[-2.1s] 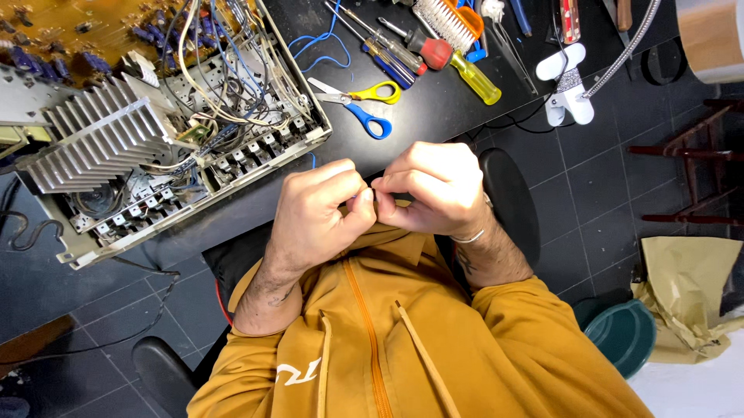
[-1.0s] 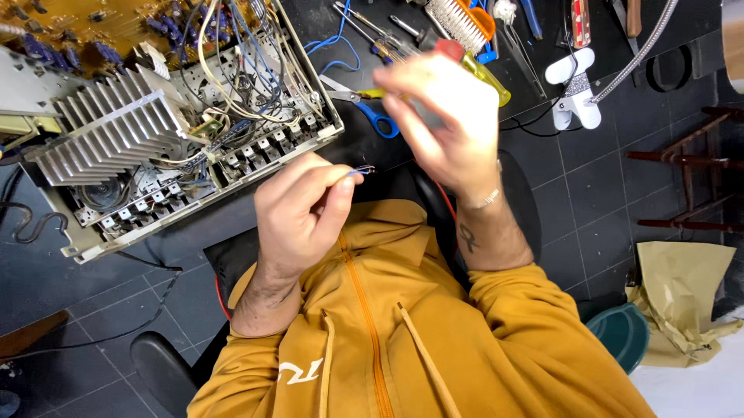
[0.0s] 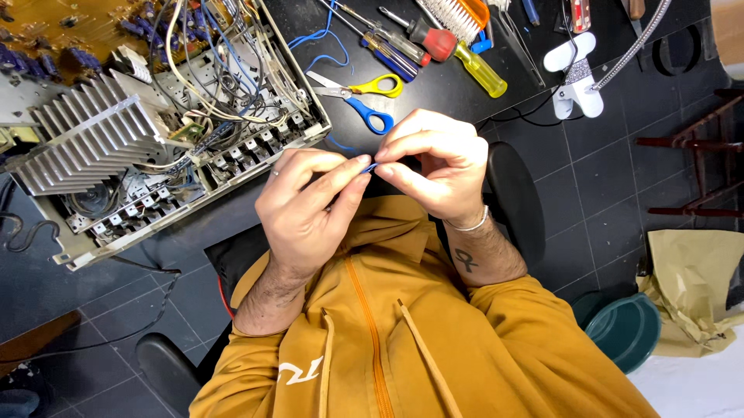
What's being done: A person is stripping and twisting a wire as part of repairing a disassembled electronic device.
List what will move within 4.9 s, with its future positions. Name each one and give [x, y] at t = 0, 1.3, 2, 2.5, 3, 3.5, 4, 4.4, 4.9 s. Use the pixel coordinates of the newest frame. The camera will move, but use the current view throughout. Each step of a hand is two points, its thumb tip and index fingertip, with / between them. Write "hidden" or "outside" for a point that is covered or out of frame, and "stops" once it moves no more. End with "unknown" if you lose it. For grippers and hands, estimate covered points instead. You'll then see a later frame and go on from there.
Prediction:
thin blue wire: [367, 170] [372, 173] [382, 209] [378, 203] [378, 202] [380, 203] [383, 196] [380, 194] [368, 161]
left hand: [364, 170]/[366, 164] [351, 161]/[351, 166] [382, 176]/[377, 176] [376, 172]/[371, 174] [370, 171]/[365, 170] [371, 174]/[366, 169] [379, 182]/[357, 161] [372, 173]/[356, 153] [363, 187]/[365, 177]
right hand: [373, 163]/[378, 159] [388, 177]/[394, 169] [377, 174]/[384, 166] [379, 159]/[377, 163] [374, 160]/[375, 165] [373, 166]/[374, 166] [377, 175]/[381, 177] [379, 186]/[382, 190] [367, 194]/[376, 195]

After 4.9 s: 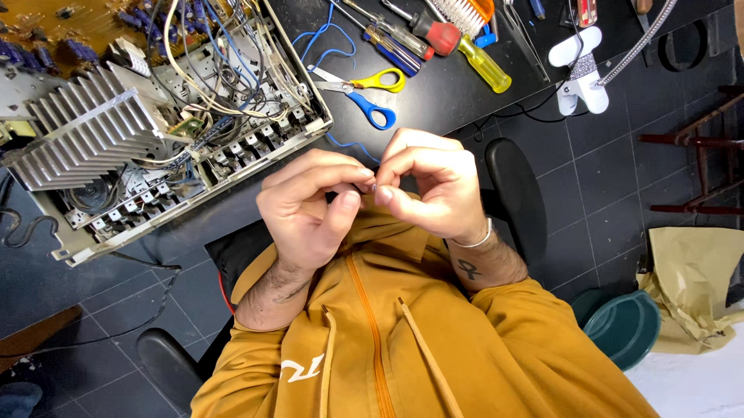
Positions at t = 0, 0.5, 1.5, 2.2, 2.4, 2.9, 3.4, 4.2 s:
thin blue wire: [370, 157] [371, 158] [384, 155] [412, 175] [406, 171] [407, 177] stops
left hand: [365, 184]/[367, 173] [378, 178]/[368, 173] [365, 172]/[358, 168] [362, 170]/[360, 173] [361, 169]/[358, 171] [361, 170]/[360, 176] [347, 170]/[351, 174] [361, 175]/[357, 174]
right hand: [369, 190]/[377, 191] [371, 183]/[379, 186] [381, 175]/[387, 175] [382, 175]/[386, 172] [378, 174]/[382, 170] [379, 178]/[382, 176] [380, 178]/[383, 174] [372, 179]/[377, 175]

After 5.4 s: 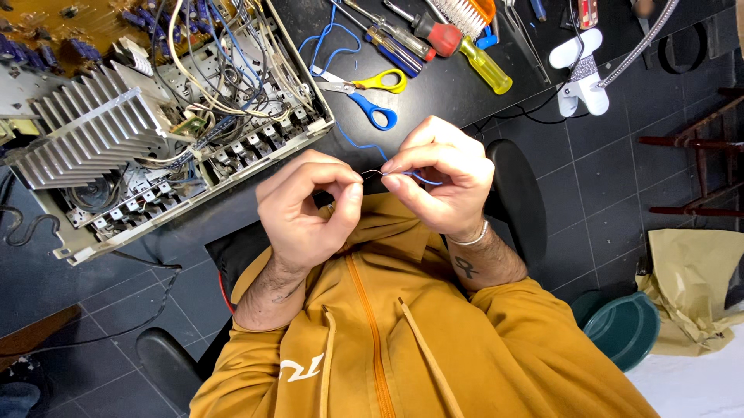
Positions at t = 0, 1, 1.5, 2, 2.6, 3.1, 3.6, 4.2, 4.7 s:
thin blue wire: [410, 174] [415, 172] [414, 173] [406, 181] [400, 184] [407, 177] [418, 170] [424, 159] [393, 167]
left hand: [363, 178]/[359, 180] [361, 174]/[356, 184] [352, 171]/[353, 175] [358, 179]/[355, 170] [335, 168]/[336, 172] [367, 181]/[359, 176] [364, 178]/[362, 184] [394, 176]/[390, 151] [399, 165]/[393, 148]
right hand: [381, 176]/[385, 171] [384, 171]/[388, 166] [384, 173]/[388, 168] [372, 179]/[376, 175] [363, 185]/[368, 185] [375, 177]/[380, 173] [387, 168]/[387, 164] [397, 154]/[399, 151] [391, 144]/[394, 138]

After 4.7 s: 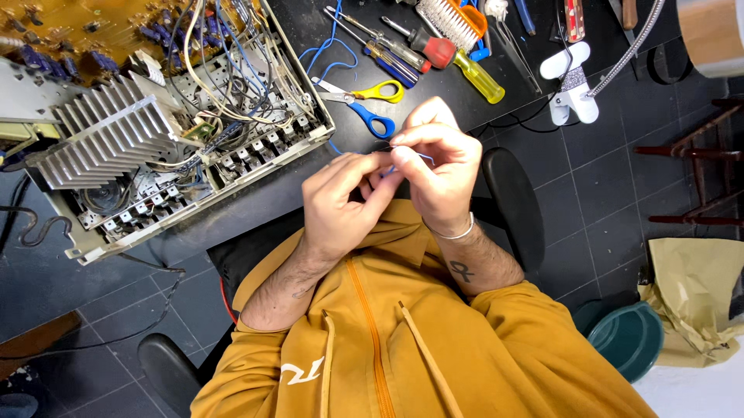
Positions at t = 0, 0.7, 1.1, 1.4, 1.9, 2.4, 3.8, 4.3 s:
thin blue wire: [393, 170] [402, 164] [398, 168] [397, 168] [398, 177] [377, 169] [361, 168] [359, 170]
left hand: [398, 168]/[393, 151] [366, 163]/[363, 156] [368, 161]/[367, 164] [364, 157]/[364, 164] [354, 157]/[357, 163] [373, 171]/[370, 159] [331, 165]/[336, 168] [329, 167]/[332, 169]
right hand: [390, 147]/[393, 142] [372, 164]/[374, 156] [367, 168]/[371, 162] [365, 165]/[372, 163] [364, 166]/[370, 168] [375, 170]/[378, 169] [370, 174]/[369, 155] [359, 186]/[362, 152]

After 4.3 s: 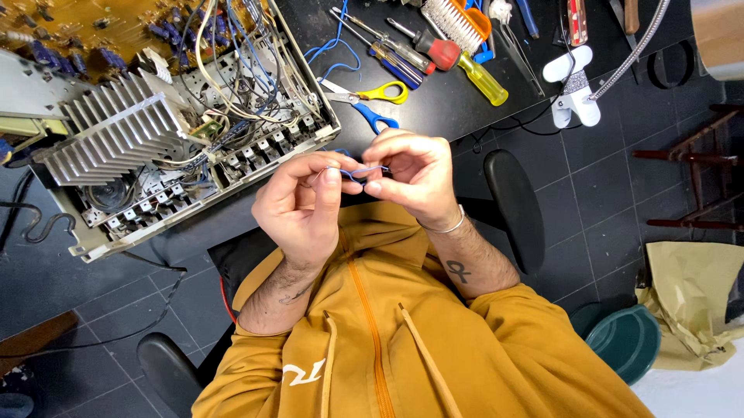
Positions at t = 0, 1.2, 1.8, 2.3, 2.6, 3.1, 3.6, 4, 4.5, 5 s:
thin blue wire: [363, 171] [370, 197] [376, 172] [377, 172] [377, 174] [378, 181] [376, 187] stops
left hand: [333, 167]/[337, 169] [358, 182]/[359, 183] [361, 173]/[362, 172] [356, 181]/[343, 148] [375, 176]/[365, 161] [371, 173]/[363, 176] [366, 181]/[360, 184] [365, 183]/[362, 183] [366, 184]/[363, 185] [363, 180]/[366, 175]
right hand: [363, 187]/[366, 153] [375, 215]/[381, 208] [368, 181]/[381, 176] [367, 174]/[379, 173] [366, 179]/[378, 181] [367, 181]/[379, 182] [364, 188]/[376, 187] [362, 198]/[368, 194] [369, 187]/[373, 186] [363, 192]/[368, 186]

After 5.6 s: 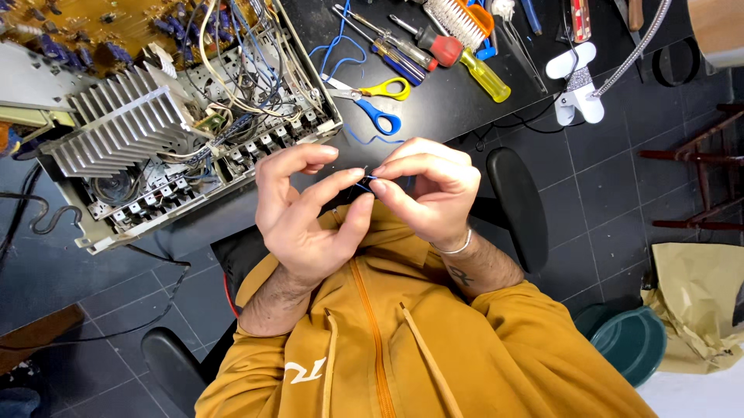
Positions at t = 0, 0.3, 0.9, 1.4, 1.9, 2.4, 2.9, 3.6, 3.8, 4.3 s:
thin blue wire: [367, 182] [368, 179] [364, 181] [367, 175] [348, 189] [338, 194] [348, 186] stops
left hand: [371, 189]/[358, 175] [360, 179]/[357, 179] [337, 175]/[335, 176] [355, 185]/[346, 175] [336, 185]/[337, 186] [335, 195]/[329, 183] [338, 185]/[341, 186] [340, 178]/[344, 179] stops
right hand: [369, 177]/[375, 175] [366, 178]/[372, 177] [369, 177]/[374, 178] [370, 175]/[376, 174] [348, 188]/[352, 187] [347, 185]/[355, 183] [346, 185]/[351, 183] [347, 181]/[348, 183] [348, 177]/[346, 183] [352, 179]/[358, 186]

